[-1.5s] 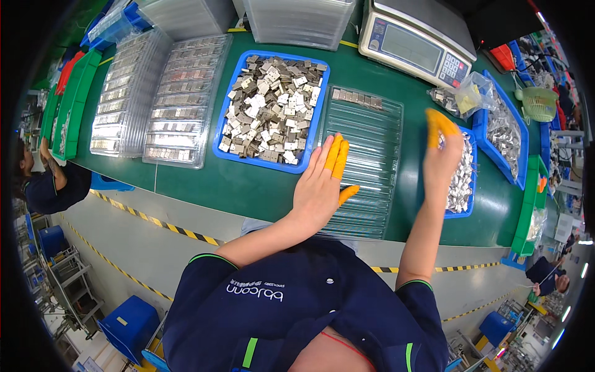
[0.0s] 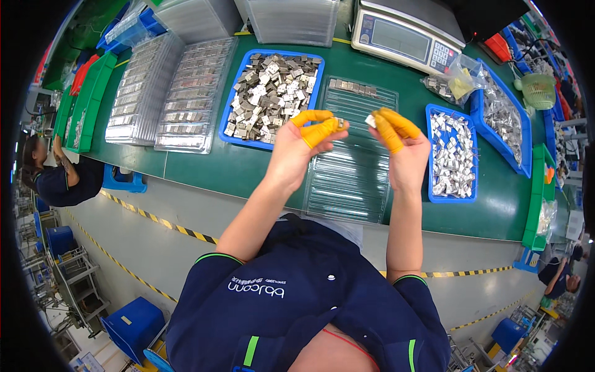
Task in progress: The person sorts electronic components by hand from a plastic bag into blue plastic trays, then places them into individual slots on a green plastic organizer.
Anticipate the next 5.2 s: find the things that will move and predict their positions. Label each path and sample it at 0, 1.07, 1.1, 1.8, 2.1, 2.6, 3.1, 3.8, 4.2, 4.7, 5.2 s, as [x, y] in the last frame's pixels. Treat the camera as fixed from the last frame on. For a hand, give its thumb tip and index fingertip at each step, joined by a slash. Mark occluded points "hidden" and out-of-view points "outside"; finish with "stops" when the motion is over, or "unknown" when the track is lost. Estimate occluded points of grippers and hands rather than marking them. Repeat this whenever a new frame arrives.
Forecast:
small metal connector shell: [341, 124] [347, 137] [347, 137] [356, 153] [362, 137] [355, 132] [356, 123] [381, 94] [376, 92] stops
white connector insert: [370, 121] [355, 137] [355, 137] [361, 157] hidden hidden hidden hidden hidden hidden hidden
left hand: [329, 122]/[334, 115] [338, 140]/[339, 128] [339, 141]/[339, 128] [346, 155]/[350, 138] [354, 141]/[350, 121] [351, 134]/[353, 121] [353, 126]/[350, 108] [330, 121]/[335, 108] [303, 116]/[304, 102] [295, 108]/[291, 91] [294, 103]/[291, 90]
right hand: [381, 126]/[382, 111] [362, 140]/[363, 131] [362, 140]/[364, 132] [352, 167]/[355, 140] [365, 149]/[369, 133] [370, 143]/[368, 134] [371, 133]/[371, 123] [395, 103]/[393, 95] [399, 107]/[403, 97] [444, 150]/[450, 145] [456, 147]/[461, 144]

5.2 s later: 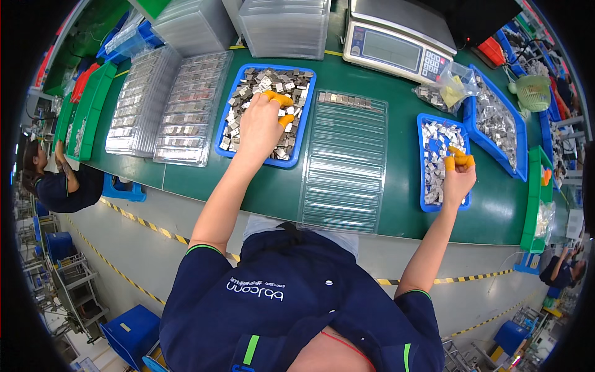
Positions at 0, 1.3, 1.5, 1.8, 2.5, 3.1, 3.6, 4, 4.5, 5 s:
small metal connector shell: hidden [328, 163] [334, 161] [340, 155] [343, 166] [354, 161] [346, 151] [356, 156] [347, 121] hidden
white connector insert: hidden [334, 167] [341, 166] [357, 156] [349, 166] [356, 163] hidden hidden hidden hidden
left hand: [287, 117]/[283, 104] [334, 168]/[340, 160] [329, 164]/[335, 155] [332, 160]/[336, 151] [333, 165]/[338, 156] [347, 168]/[352, 165] [343, 157]/[351, 155] [349, 165]/[349, 159] [346, 127]/[343, 128] [373, 107]/[362, 87]
right hand: [449, 155]/[454, 151] [342, 171]/[340, 157] [347, 173]/[347, 158] [359, 165]/[358, 151] [356, 177]/[357, 166] [355, 173]/[356, 159] [356, 166]/[366, 145] [357, 173]/[357, 163] [368, 138]/[376, 113] [395, 107]/[395, 97]

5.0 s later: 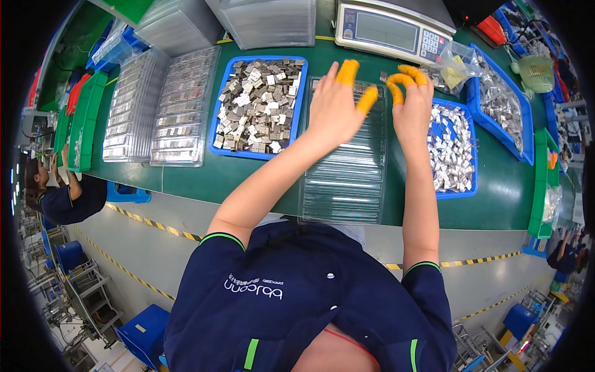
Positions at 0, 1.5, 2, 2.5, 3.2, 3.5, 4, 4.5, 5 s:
small metal connector shell: hidden hidden hidden hidden [286, 102] [326, 129] [335, 141] [331, 150] [338, 147]
white connector insert: hidden hidden hidden hidden [416, 123] [330, 127] [339, 134] [335, 151] hidden
left hand: [370, 92]/[357, 72] [371, 141]/[365, 102] [355, 177]/[342, 135] [274, 101]/[268, 88] [291, 107]/[283, 98] [322, 138]/[320, 122] [328, 149]/[327, 128] [323, 147]/[318, 126] [331, 150]/[329, 129]
right hand: [394, 90]/[393, 81] [442, 143]/[446, 134] [456, 138]/[462, 132] [465, 139]/[468, 135] [419, 130]/[424, 118] [338, 138]/[341, 124] [346, 145]/[350, 133] [340, 157]/[343, 142] [336, 162]/[337, 143]

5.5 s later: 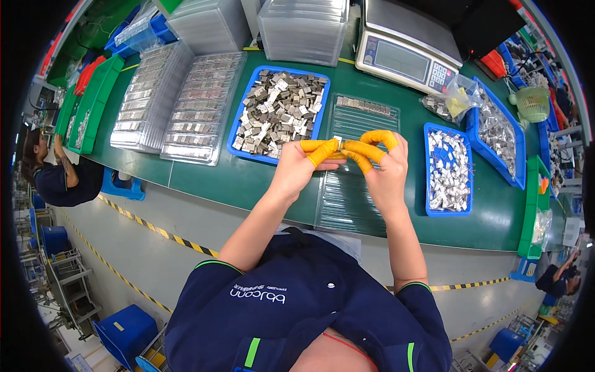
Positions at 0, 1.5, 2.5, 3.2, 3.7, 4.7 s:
small metal connector shell: [337, 142] [362, 110] hidden hidden hidden hidden
small metal connector shell: hidden hidden hidden [352, 140] [351, 146] [361, 166]
white connector insert: hidden hidden hidden [444, 146] [372, 149] [367, 167]
left hand: [332, 145]/[339, 144] [341, 165]/[343, 150] [298, 121]/[293, 113] [343, 141]/[347, 133] [344, 151]/[346, 144] [351, 168]/[354, 160]
right hand: [356, 157]/[354, 144] [368, 116]/[369, 110] [443, 174]/[448, 168] [450, 150]/[453, 144] [382, 153]/[379, 142] [369, 170]/[374, 155]

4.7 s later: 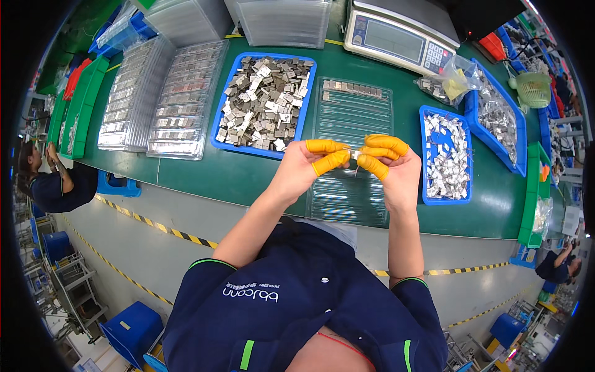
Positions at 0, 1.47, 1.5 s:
small metal connector shell: [351, 153] [338, 137] [343, 132]
left hand: [340, 157]/[343, 147] [324, 134]/[326, 134] [322, 134]/[324, 134]
right hand: [360, 158]/[365, 141] [355, 139]/[350, 128] [358, 136]/[354, 125]

